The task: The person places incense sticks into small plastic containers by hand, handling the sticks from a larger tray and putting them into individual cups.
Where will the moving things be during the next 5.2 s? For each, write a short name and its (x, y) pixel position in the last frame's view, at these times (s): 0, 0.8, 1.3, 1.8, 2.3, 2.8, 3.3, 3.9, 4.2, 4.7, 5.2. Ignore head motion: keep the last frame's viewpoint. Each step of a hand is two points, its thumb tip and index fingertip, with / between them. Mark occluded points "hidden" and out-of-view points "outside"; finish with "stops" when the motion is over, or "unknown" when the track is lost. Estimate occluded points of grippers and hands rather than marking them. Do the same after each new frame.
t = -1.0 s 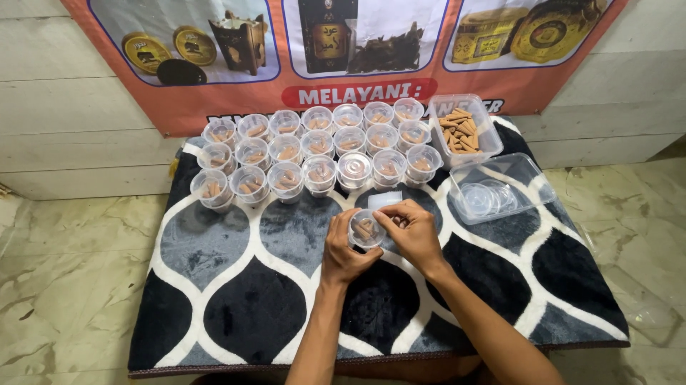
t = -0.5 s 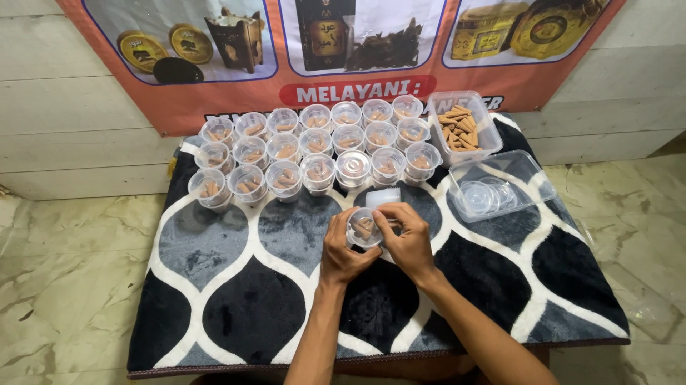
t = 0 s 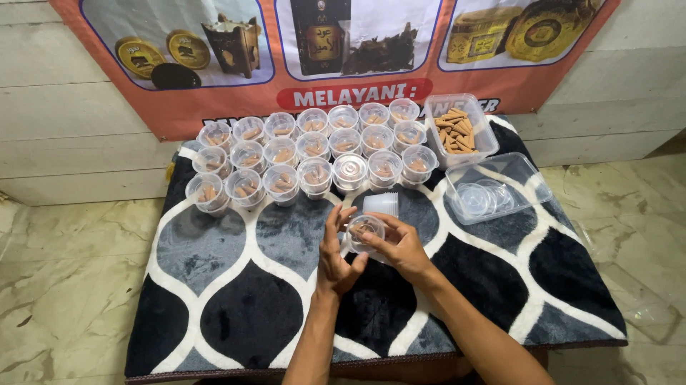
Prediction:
lidded clear plastic cup of incense cones: (364, 233) (364, 238) (366, 241) (356, 237) (354, 242) (352, 242) (355, 244) (354, 235) (350, 230) (236, 238) (202, 234)
left hand: (367, 255)/(341, 206) (354, 228)/(355, 220) (357, 228)/(359, 220) (346, 225)/(350, 218) (353, 226)/(352, 219) (341, 222)/(348, 219) (346, 224)/(350, 220) (353, 249)/(344, 216) (361, 244)/(336, 217) (257, 246)/(220, 241) (224, 238)/(187, 240)
right hand: (362, 234)/(365, 210) (360, 237)/(357, 217) (366, 218)/(358, 218) (363, 226)/(355, 219) (355, 253)/(355, 221) (351, 263)/(356, 230) (348, 263)/(350, 235) (352, 249)/(358, 225) (358, 238)/(358, 220) (351, 245)/(352, 233) (347, 245)/(349, 235)

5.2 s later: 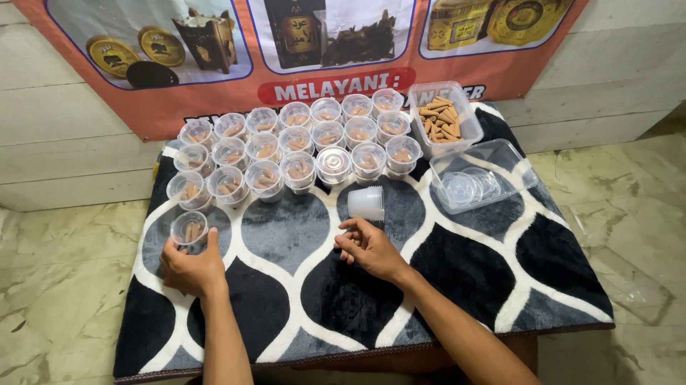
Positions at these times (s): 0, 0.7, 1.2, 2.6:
stack of empty plastic cups: (366, 203) (366, 203) (363, 215) (380, 205)
left hand: (214, 235)/(176, 239) (359, 235)/(341, 202) (366, 233)/(360, 202) (357, 240)/(331, 206)
right hand: (336, 238)/(339, 227) (372, 210)/(392, 204) (368, 220)/(369, 218) (387, 208)/(393, 200)

